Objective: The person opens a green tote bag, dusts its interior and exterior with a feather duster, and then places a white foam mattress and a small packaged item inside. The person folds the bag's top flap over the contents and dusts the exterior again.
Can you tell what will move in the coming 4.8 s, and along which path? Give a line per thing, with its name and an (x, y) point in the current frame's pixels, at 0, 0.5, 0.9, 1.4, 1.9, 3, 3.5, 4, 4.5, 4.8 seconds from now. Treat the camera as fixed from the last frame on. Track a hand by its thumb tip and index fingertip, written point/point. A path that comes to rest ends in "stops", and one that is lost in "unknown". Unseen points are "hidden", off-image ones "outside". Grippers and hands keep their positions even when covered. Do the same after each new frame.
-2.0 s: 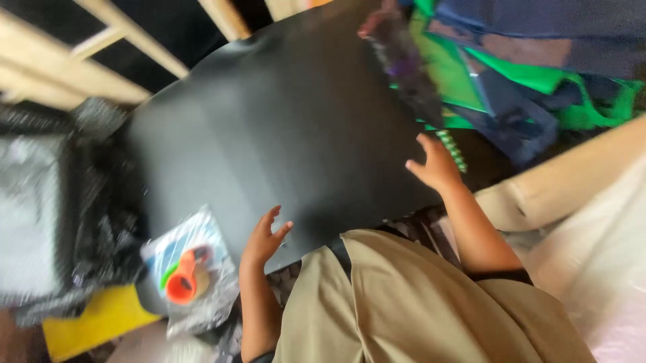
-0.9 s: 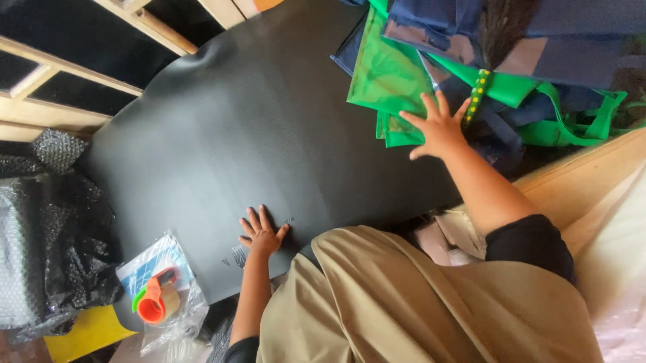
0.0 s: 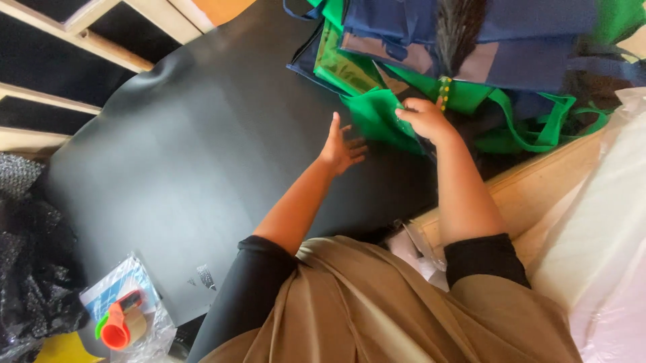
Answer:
feather duster: (455, 40) (455, 40) (455, 40) (455, 40) (455, 40) (455, 40) (455, 40) (411, 34) (191, 244) (181, 250)
green tote bag with clear window: (389, 129) (368, 142) (355, 130) (275, 147) (201, 197) (151, 166) (208, 189) (213, 181) stops
folded green tote bag with clear window: (345, 63) (347, 80) (363, 66) (366, 65) (348, 94) stops
green tote bag: (378, 111) (376, 128) (370, 95) (355, 95) (328, 184) stops
left hand: (334, 111)/(349, 127) (360, 139)/(353, 131) (341, 153)/(332, 141) (219, 218)/(213, 212) (184, 277)/(183, 270) (90, 318)/(92, 303) (179, 272)/(141, 284) (195, 266)/(164, 262) (196, 265)/(174, 262) (198, 264)/(179, 265)
right hand: (396, 109)/(401, 116) (387, 143)/(385, 117) (402, 122)/(407, 114) (417, 109)/(420, 99) (370, 183)/(388, 137) (291, 205)/(262, 203) (345, 138)/(354, 111) (402, 125)/(418, 119) (279, 225)/(274, 208) (248, 203)/(256, 191)

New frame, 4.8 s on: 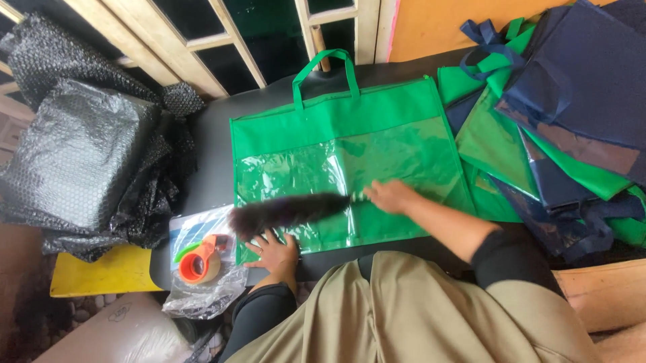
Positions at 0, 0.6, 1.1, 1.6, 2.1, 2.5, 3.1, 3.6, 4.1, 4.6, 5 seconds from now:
feather duster: (303, 209) (302, 217) (306, 211) (328, 205) (343, 218) (340, 182) (384, 216) (380, 212) (380, 202) (496, 141) (502, 153)
left hand: (287, 236)/(267, 230) (284, 235)/(266, 232) (283, 235)/(264, 228) (283, 234)/(264, 223) (283, 234)/(263, 222) (283, 233)/(262, 222) (282, 234)/(262, 223) (281, 234)/(261, 223) (281, 234)/(260, 224) (270, 229)/(259, 229) (256, 191)/(233, 193)
right hand: (370, 195)/(373, 191) (365, 205)/(368, 196) (367, 205)/(374, 196) (391, 205)/(404, 202) (410, 216)/(420, 212) (402, 209)/(413, 210) (450, 220)/(467, 217) (448, 223)/(461, 223) (444, 224)/(459, 226) (510, 213)/(525, 208) (441, 165)/(470, 161)

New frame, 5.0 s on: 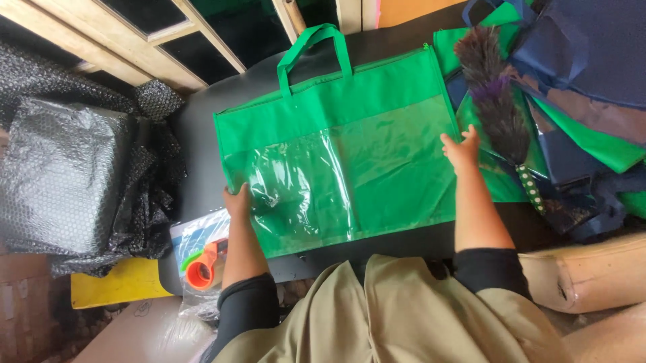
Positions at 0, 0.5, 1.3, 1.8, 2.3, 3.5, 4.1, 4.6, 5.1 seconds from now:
feather duster: (503, 119) (503, 119) (503, 119) (497, 118) (409, 91) (218, 181) (251, 202) (262, 190) (262, 182)
green tote bag with clear window: (337, 151) (334, 94) (313, 134) stops
left hand: (249, 181)/(226, 185) (207, 184)/(210, 180) (216, 218)/(213, 211) (295, 230)/(279, 212) (297, 238)/(282, 221) (295, 240)/(286, 220) (289, 236)/(282, 217) (301, 218)/(286, 198) (300, 216)/(284, 191)
right hand: (441, 135)/(472, 127) (464, 90)/(479, 76) (432, 193)/(436, 173) (507, 168)/(543, 153) (414, 164)/(422, 157) (295, 190)/(310, 188) (335, 196)/(346, 192) (343, 192)/(356, 193) (340, 191)/(354, 194)

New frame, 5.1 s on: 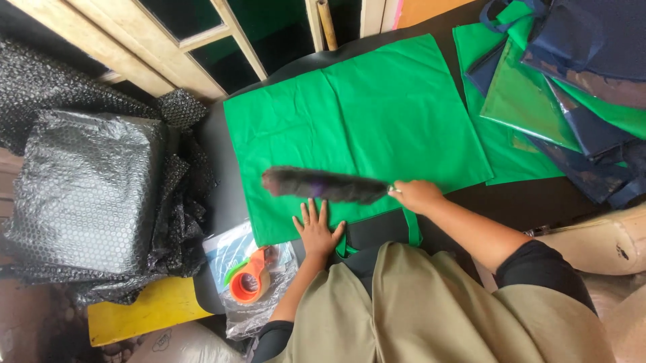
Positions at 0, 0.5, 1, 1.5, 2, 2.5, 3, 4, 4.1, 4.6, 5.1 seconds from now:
feather duster: (331, 187) (329, 190) (405, 123) (429, 111) (538, 81) (586, 99) stops
green tote bag with clear window: (351, 136) (351, 136) (351, 136) (351, 136) (351, 136) (354, 139) (322, 157) (309, 178) (330, 164) (355, 161) (356, 142)
left hand: (345, 224)/(325, 201) (345, 224)/(325, 203) (345, 224)/(325, 200) (383, 279)/(401, 268) (352, 256)/(356, 261) outside (386, 231)/(365, 179) (271, 205)/(277, 191) (271, 227)/(274, 212) (278, 239)/(270, 243) (295, 241)/(286, 237)
right hand: (390, 192)/(402, 195) (390, 200)/(400, 202) (437, 182)/(445, 195) (456, 173)/(461, 186) (540, 139)/(542, 156) (459, 181)/(484, 169) (374, 184)/(382, 170) (394, 258)/(395, 201) (386, 238)/(370, 178) (408, 221)/(406, 194) (432, 206)/(435, 177)

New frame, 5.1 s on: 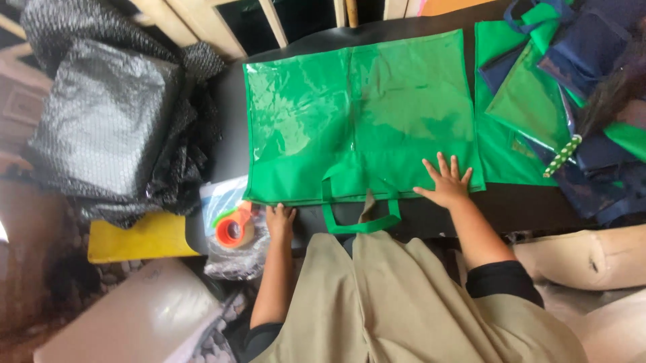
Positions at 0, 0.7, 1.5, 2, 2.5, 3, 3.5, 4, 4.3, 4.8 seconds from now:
green tote bag with clear window: (359, 121) (357, 186) stops
white foam pillow in plastic wrap: (136, 315) (136, 315) (136, 315) (120, 341) (113, 339) outside outside (273, 251) (376, 122) (357, 87)
left hand: (281, 202)/(274, 198) (302, 285)/(300, 281) (231, 341)/(237, 339) (157, 358)/outside (161, 362)/outside outside outside outside (357, 122)/(323, 86) (277, 153)/(254, 135)
right hand: (414, 188)/(424, 162) (421, 185)/(428, 156) (248, 304)/(241, 305) (180, 314)/(182, 312) (176, 317)/(179, 314) (206, 297)/(204, 290) (210, 291)/(214, 282) (283, 220)/(272, 226) (336, 186)/(320, 191) (414, 168)/(406, 166)

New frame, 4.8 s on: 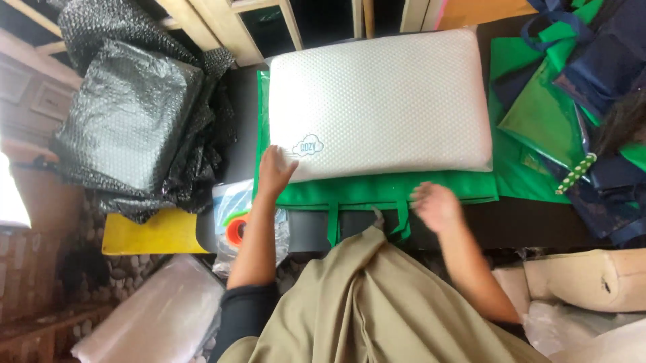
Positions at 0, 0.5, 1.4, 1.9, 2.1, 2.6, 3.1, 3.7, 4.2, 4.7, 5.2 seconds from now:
feather duster: (616, 131) (616, 131) (622, 116) (515, 38) (334, 166) (306, 128) (301, 117) (302, 116) (362, 144) (363, 179) (351, 162)
white foam pillow in plastic wrap: (380, 104) (377, 103) (373, 128) (373, 128) (373, 128) (373, 128) (373, 128) (373, 128) (373, 128) (369, 122) (374, 128)
left hand: (297, 163)/(275, 145) (276, 163)/(278, 172) (267, 187)/(260, 189) (302, 187)/(279, 169) (320, 188)/(292, 172) (319, 190)/(294, 172) (322, 195)/(296, 173) (325, 209)/(293, 173) (324, 204)/(291, 174) (322, 200)/(300, 189) (324, 204)/(291, 174)
right hand: (432, 184)/(423, 182) (487, 152)/(485, 159) (547, 170)/(572, 174) (474, 131)/(477, 129) (402, 186)/(410, 168) (383, 162)/(388, 142) (378, 155)/(385, 149) (378, 159)/(383, 146) (445, 163)/(446, 163) (446, 178)/(440, 166) (437, 175)/(436, 168)

